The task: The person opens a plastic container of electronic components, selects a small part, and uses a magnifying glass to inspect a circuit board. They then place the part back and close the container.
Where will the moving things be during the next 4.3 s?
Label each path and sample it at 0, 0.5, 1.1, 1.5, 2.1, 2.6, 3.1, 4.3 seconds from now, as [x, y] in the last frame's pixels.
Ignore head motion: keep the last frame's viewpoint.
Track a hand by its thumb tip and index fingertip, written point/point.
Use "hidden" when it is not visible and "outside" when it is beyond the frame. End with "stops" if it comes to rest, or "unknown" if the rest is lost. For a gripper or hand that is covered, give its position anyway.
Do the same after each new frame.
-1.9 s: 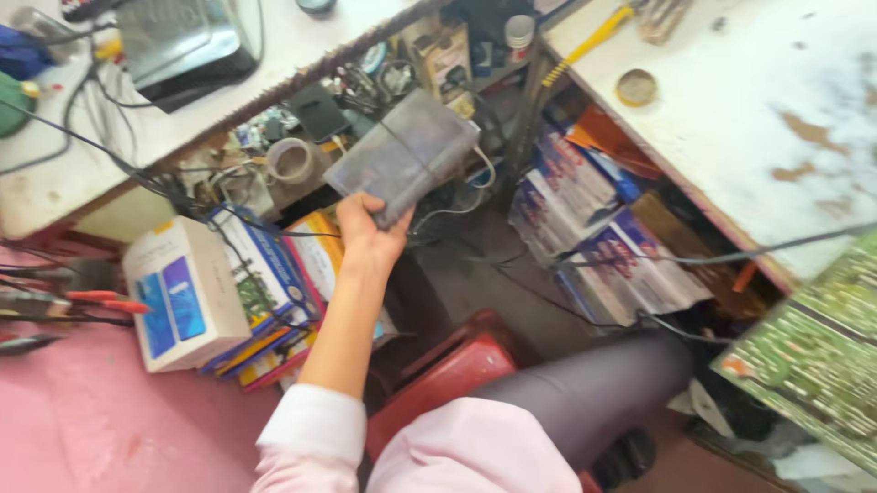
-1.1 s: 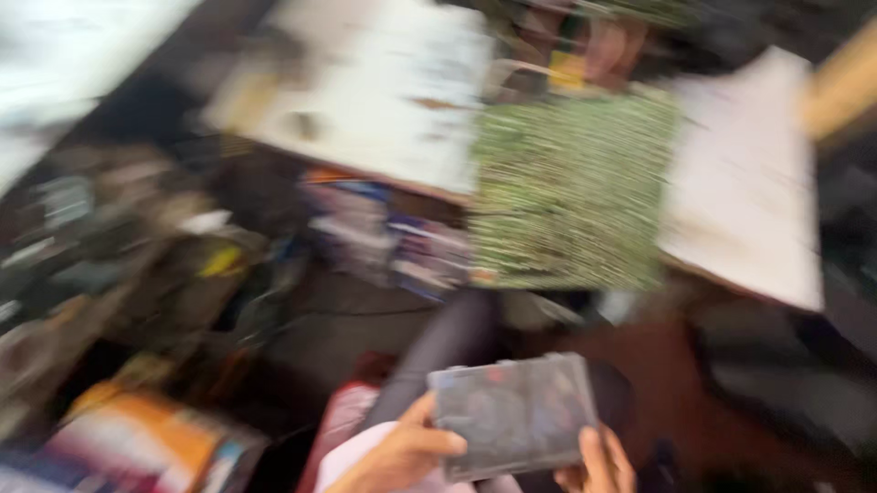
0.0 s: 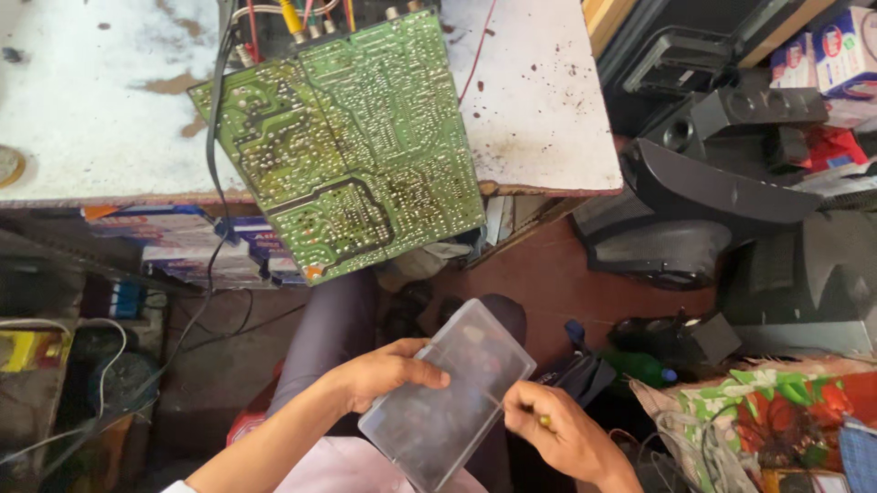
clear plastic component box: [447, 394] [488, 373] [511, 388] [640, 248] [547, 133] stops
clear plastic lid: [447, 393] [488, 371] [511, 385] [643, 245] [548, 128] [543, 121] [543, 121] [530, 23]
rubber band: [473, 394] [525, 335] hidden hidden hidden [520, 57] [499, 57] [499, 57]
small yellow-handled tool: [544, 420] [635, 369] hidden hidden [636, 132] [546, 30] [545, 13] hidden
left hand: [443, 379]/[455, 361] [484, 356]/[502, 339] [510, 372]/[520, 352] [527, 180]/[570, 207] [549, 199]/[503, 166] [583, 283]/[582, 249] [437, 364]/[438, 337] [363, 343]/[363, 336]
right hand: [509, 410]/[518, 416] [584, 360]/[585, 361] [605, 310]/[573, 311] [713, 251]/[686, 239] [615, 115]/[632, 138] [525, 51]/[530, 37] [530, 24]/[524, 2] [547, 74]/outside

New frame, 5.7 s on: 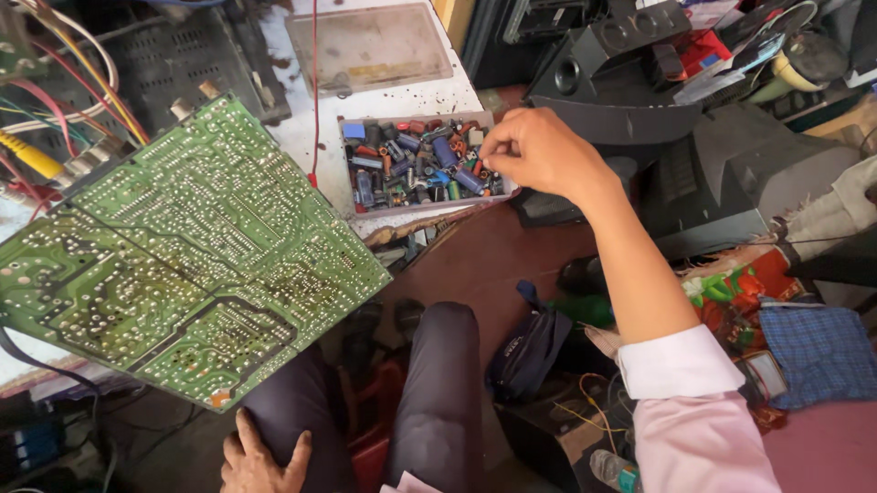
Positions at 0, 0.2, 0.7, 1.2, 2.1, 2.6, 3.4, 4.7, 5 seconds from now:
right hand: [492, 164]/[489, 156] [475, 178]/[471, 166] [468, 174]/[466, 154] [449, 148]/[447, 137] [466, 147]/[468, 132] [471, 167]/[466, 155] [469, 165]/[461, 161] [474, 158]/[467, 151] [453, 168]/[448, 162]

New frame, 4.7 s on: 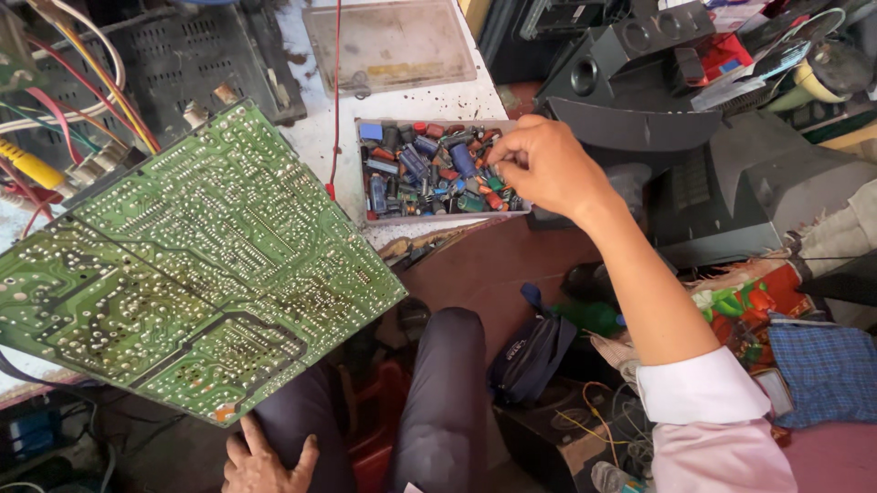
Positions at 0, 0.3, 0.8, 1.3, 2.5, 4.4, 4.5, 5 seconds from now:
tiny electronic component: hidden hidden hidden [480, 160] [526, 204] hidden hidden [456, 354]
RCA cable with colored plugs: [31, 166] [31, 166] [31, 166] [31, 166] [31, 166] [73, 137] [65, 145] [60, 125]
left hand: [314, 443]/[237, 405] [314, 442]/[236, 404] [314, 443]/[237, 405] [313, 444]/[235, 408] [309, 448]/[232, 419] outside outside outside
right hand: [500, 167]/[493, 159] [478, 177]/[473, 170] [484, 180]/[482, 175] [487, 164]/[488, 159] [540, 218]/[542, 202] unknown

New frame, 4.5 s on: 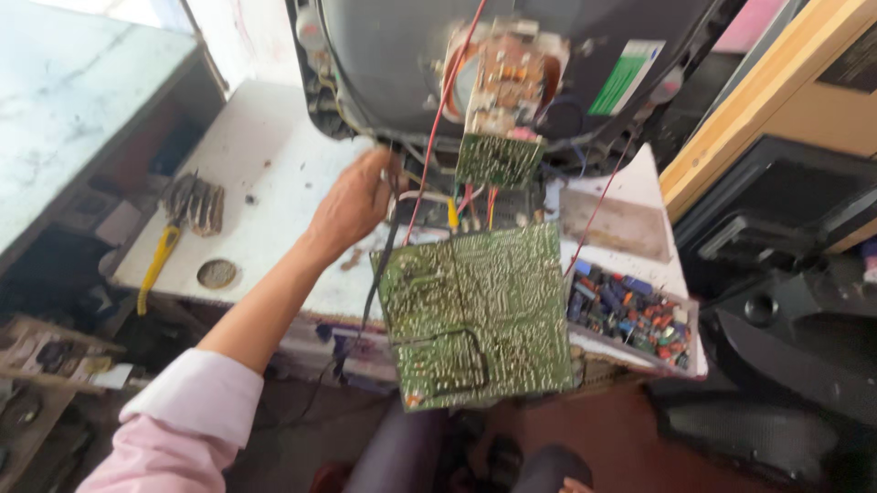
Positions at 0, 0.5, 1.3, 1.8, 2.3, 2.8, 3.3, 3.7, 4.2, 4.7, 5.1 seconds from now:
tiny electronic component: hidden [567, 487] [567, 464] [508, 407] stops
RCA cable with colored plugs: [445, 208] [446, 200] [450, 207] [455, 210] [455, 212] [455, 211] [457, 211] [451, 208] [455, 205] [463, 209] [463, 210]
left hand: [386, 177]/[395, 171] [424, 170]/[438, 169] [452, 195]/[432, 189] [464, 212]/[468, 176] [461, 210]/[467, 197] [465, 212]/[463, 196] [467, 213]/[468, 196] [433, 174]/[439, 165] [448, 192]/[451, 183] [458, 196]/[476, 190] [447, 202]/[479, 197]
right hand: [563, 454]/[552, 444] [569, 473]/[560, 461] [572, 470]/[565, 459] [516, 415]/[505, 404] stops

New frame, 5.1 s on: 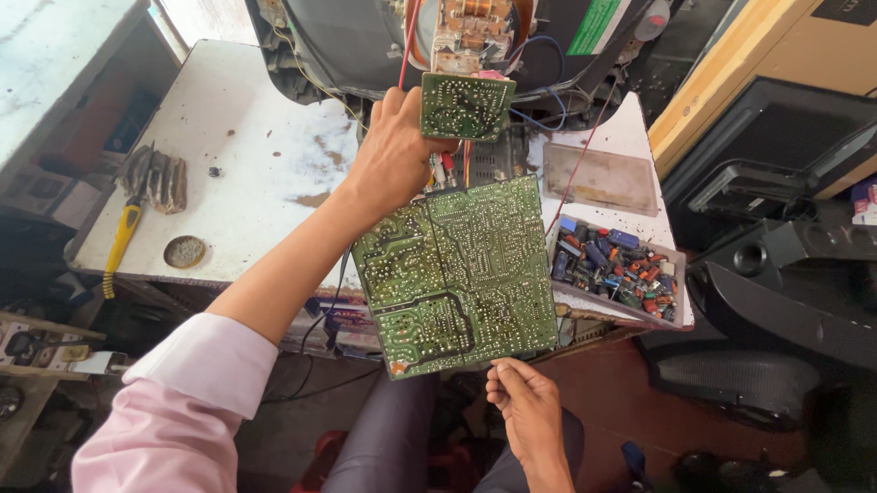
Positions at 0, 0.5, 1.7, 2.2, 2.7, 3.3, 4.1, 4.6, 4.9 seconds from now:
tiny electronic component: [495, 363] hidden [494, 364] [491, 368] [524, 382] [510, 426] [490, 446] [477, 453] [498, 426]
RCA cable with colored plugs: [440, 166] [441, 167] [444, 172] [447, 179] [441, 188] stops
left hand: [421, 157]/[454, 150] [433, 149]/[455, 147] [445, 161]/[456, 154] [449, 163]/[455, 158] [411, 207]/[412, 203] [501, 435]/[508, 423] [479, 443]/[480, 447] [468, 449]/[468, 457] [475, 433]/[489, 436]

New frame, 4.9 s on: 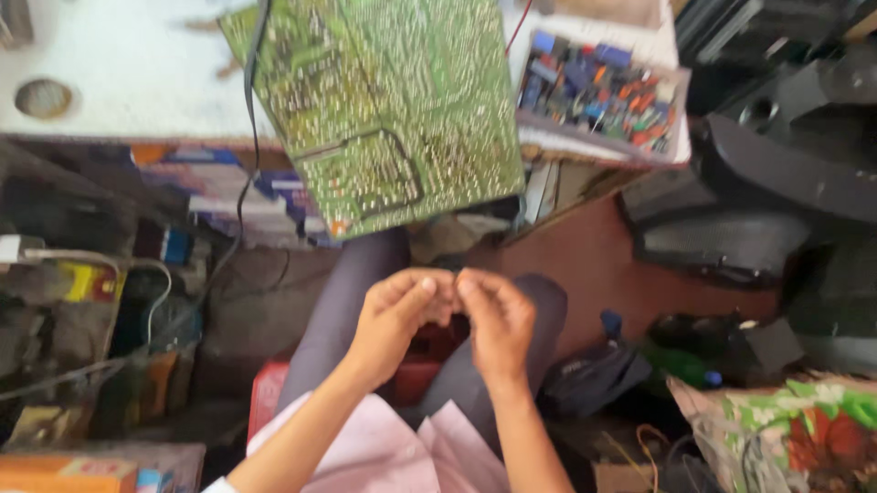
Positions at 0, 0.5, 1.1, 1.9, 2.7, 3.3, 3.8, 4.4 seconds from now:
tiny electronic component: [458, 278] [471, 258] [534, 192] [534, 216] [451, 298] [454, 294] [444, 294] [441, 295]
left hand: [428, 283]/[445, 286] [421, 297]/[425, 288] [381, 343]/[341, 272] [382, 340]/[342, 271] [302, 240]/[308, 216] [322, 149]/[307, 124] [305, 104]/[292, 79] [318, 263]/[294, 247]
right hand: [466, 286]/[463, 276] [482, 269]/[480, 257] [542, 199]/[547, 192] [540, 222]/[546, 216] [454, 294]/[452, 294] [455, 291]/[455, 289] [448, 294]/[446, 291] [442, 295]/[442, 294]

